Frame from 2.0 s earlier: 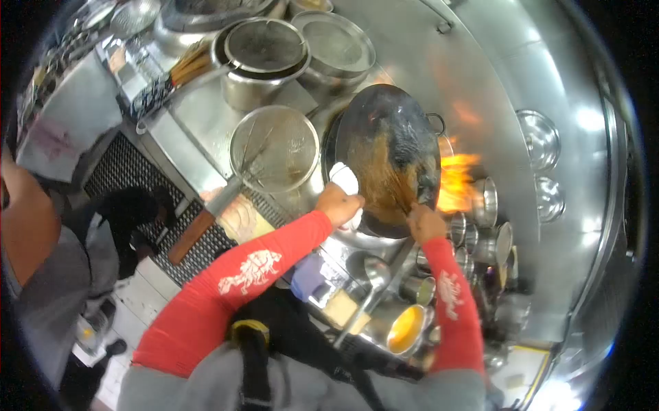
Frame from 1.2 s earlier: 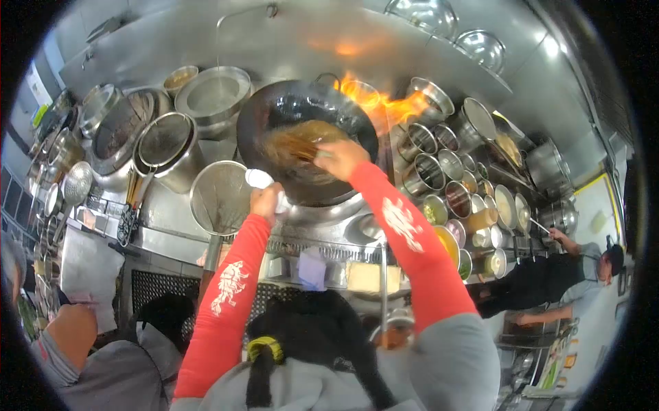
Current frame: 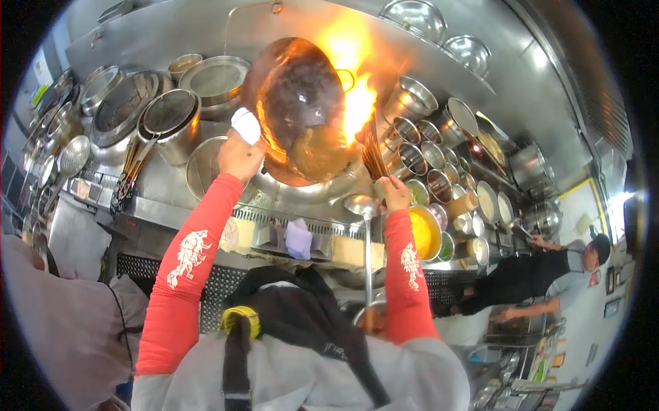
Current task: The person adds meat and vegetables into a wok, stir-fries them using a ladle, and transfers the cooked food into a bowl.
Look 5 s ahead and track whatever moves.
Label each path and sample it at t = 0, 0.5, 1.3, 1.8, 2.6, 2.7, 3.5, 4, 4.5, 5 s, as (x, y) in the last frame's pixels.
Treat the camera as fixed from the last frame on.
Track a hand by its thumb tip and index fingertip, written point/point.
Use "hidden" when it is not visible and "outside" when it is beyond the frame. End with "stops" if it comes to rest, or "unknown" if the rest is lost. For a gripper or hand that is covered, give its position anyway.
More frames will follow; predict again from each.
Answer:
black wok: (297, 111) (316, 118) (308, 124) stops
bamboo wok brush: (375, 162) (358, 154) (346, 223) (351, 231) (351, 231) (351, 231) (351, 231) (351, 231) (372, 218) (339, 138)
white cloth: (247, 128) (258, 165) (273, 158) (231, 221) (187, 288) (191, 279) (252, 230) (280, 223) (246, 228) (243, 212)
long metal ladle with wooden handle: (368, 257) (368, 257) (368, 257) (391, 233) (234, 81) (242, 78) (382, 219) (370, 242) (366, 248) (366, 248)
left hand: (258, 142)/(240, 137) (264, 185)/(240, 151) (285, 157)/(285, 158) (233, 215)/(249, 212) (191, 284)/(201, 273) (193, 276)/(203, 265) (257, 233)/(266, 230) (286, 225)/(293, 224) (252, 229)/(262, 227) (250, 207)/(259, 210)
right hand: (383, 178)/(388, 175) (353, 166)/(361, 164) (362, 237)/(360, 235) (369, 275)/(373, 269) (246, 75)/(250, 78) (261, 73)/(262, 76) (372, 276)/(382, 257) (368, 273)/(383, 262) (402, 228)/(394, 224) (361, 147)/(358, 135)

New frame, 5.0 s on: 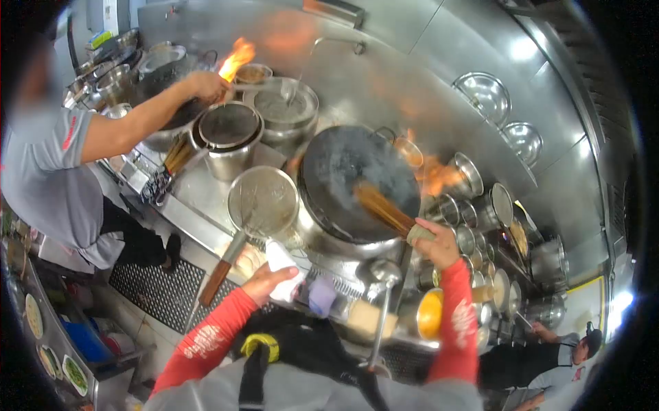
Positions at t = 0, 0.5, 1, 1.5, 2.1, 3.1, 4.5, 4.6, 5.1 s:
black wok: (360, 183) (367, 180) (360, 180) (353, 172) (350, 174) (345, 178) (355, 181) (359, 179) (361, 184)
bamboo wok brush: (392, 215) (332, 182) (354, 152) (344, 207) (392, 206) (408, 237) (406, 281) (398, 287) (486, 148)
white cloth: (286, 269) (341, 214) (326, 204) (308, 192) (303, 193) (295, 185) (324, 214) (333, 215) (278, 264)
left hand: (296, 268)/(302, 270) (343, 208)/(345, 218) (333, 212)/(331, 212) (322, 201)/(311, 205) (320, 200)/(303, 203) (307, 198)/(295, 197) (325, 216)/(324, 215) (338, 214)/(335, 214) (278, 279)/(267, 249)
right hand: (415, 239)/(414, 223) (358, 184)/(359, 179) (356, 173)/(359, 170) (351, 209)/(352, 206) (390, 219)/(393, 212) (405, 268)/(417, 258) (418, 304)/(416, 296) (413, 307)/(412, 300) (471, 174)/(481, 170)

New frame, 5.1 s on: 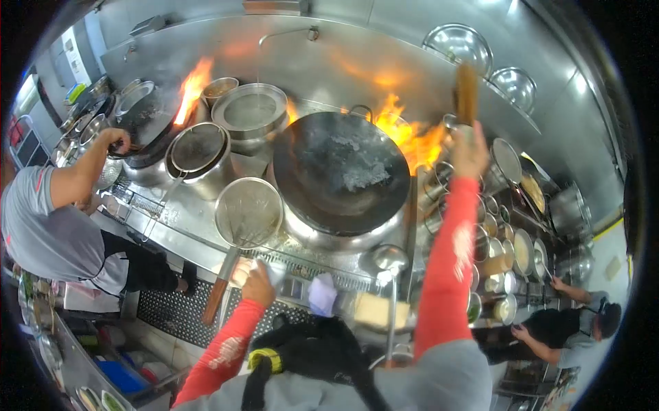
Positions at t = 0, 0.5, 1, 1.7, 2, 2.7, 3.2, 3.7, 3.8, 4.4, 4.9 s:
bamboo wok brush: (465, 103) (400, 128) (356, 169) (394, 275) (375, 285) stops
long metal ladle with wooden handle: (392, 306) (392, 306) (392, 306) (392, 306) (392, 306) (394, 295) (444, 262) (482, 159) (479, 159) (452, 204) (371, 221)
left hand: (273, 287)/(257, 260) (280, 294)/(265, 264) (327, 257)/(327, 227) (333, 243)/(338, 233) (333, 244)/(340, 235) (331, 246)/(338, 234) (332, 245)/(338, 230) (335, 240)/(340, 226) (335, 240)/(341, 225) (330, 244)/(337, 229) (311, 330)/(315, 327)
right hand: (452, 136)/(465, 129) (376, 167)/(380, 164) (375, 175)/(374, 165) (405, 300)/(408, 285) (382, 307)/(389, 293) (381, 316)/(399, 305) (416, 318)/(420, 310) (476, 179)/(477, 172) (474, 176)/(474, 172) (460, 245)/(461, 230) (383, 292)/(385, 267)

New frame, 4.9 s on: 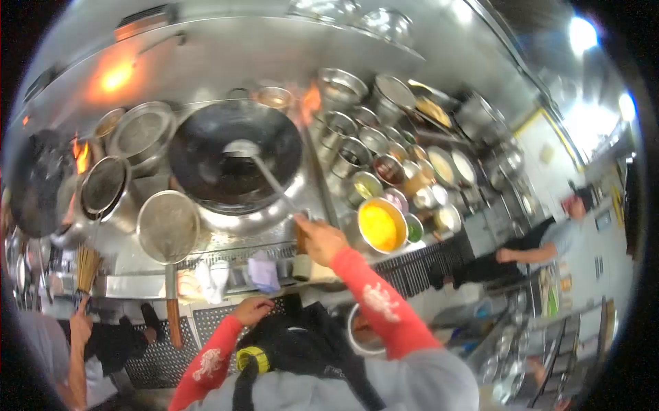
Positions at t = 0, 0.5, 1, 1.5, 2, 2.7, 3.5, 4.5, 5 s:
steel bowl of pale meat pieces: hidden hidden hidden hidden hidden hidden (198, 288) (335, 174) (359, 173)
left hand: (270, 310)/(272, 305) (300, 302)/(300, 287) (288, 293)/(285, 287) outside unknown
right hand: (310, 240)/(302, 217) (369, 240)/(370, 233) (338, 225)/(333, 217) (225, 378)/(213, 375) outside (131, 295)/(132, 283) (372, 187)/(370, 184) (374, 177)/(374, 176) (373, 160)/(366, 156)

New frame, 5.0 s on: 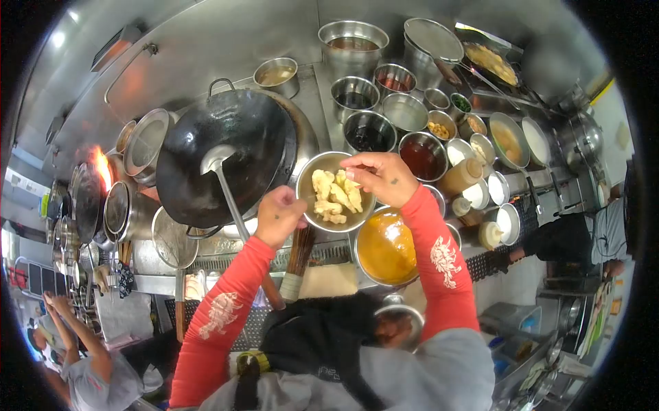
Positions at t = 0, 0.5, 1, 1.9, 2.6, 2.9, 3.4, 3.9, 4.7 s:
steel bowl of pale meat pieces: (336, 192) (332, 190) (289, 191) (283, 187) (283, 183) (288, 180) (290, 179) (304, 190) (342, 190)
left hand: (303, 203)/(299, 205) (299, 204)/(294, 209) (256, 213)/(254, 217) (252, 213)/(249, 217) (252, 208)/(250, 212) (254, 204)/(253, 205) (257, 199)/(254, 203) (275, 199)/(270, 200) (299, 197)/(296, 197)
right hand: (351, 175)/(343, 166) (410, 123)/(410, 123) (431, 123)/(438, 120) unknown

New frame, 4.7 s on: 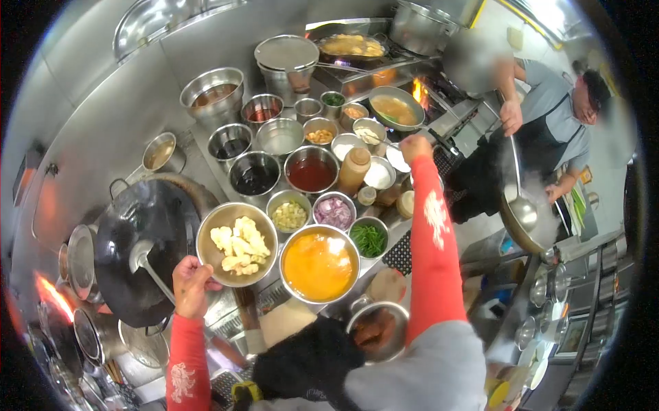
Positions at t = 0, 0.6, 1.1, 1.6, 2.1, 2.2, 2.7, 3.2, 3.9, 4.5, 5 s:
steel bowl of pale meat pieces: (237, 244) (269, 212) (281, 185) (298, 150) (296, 156) (294, 156) (294, 161) (306, 157) (304, 157) (308, 158) (311, 158)
small metal spoon: (385, 142) (384, 125) (378, 133) (387, 120) (409, 155) (408, 155) (407, 158) (419, 148) (398, 167) (391, 172) (397, 168)
left hand: (207, 266)/(205, 267) (236, 229)/(233, 230) (251, 202)/(247, 205) (275, 160)/(273, 164) (273, 167)/(271, 168) (270, 168)/(269, 169) (270, 173)/(268, 174) (282, 167)/(280, 169) (281, 167)/(279, 169) (285, 166)/(283, 167) (287, 167)/(286, 168)
right hand: (402, 143)/(407, 142) (389, 125)/(394, 129) (395, 128)/(392, 138) (405, 118)/(403, 130) (429, 150)/(432, 157) (427, 150)/(430, 157) (424, 155)/(426, 163) (449, 158)/(444, 164) (416, 162)/(418, 169) (412, 167)/(411, 176) (418, 164)/(418, 171)

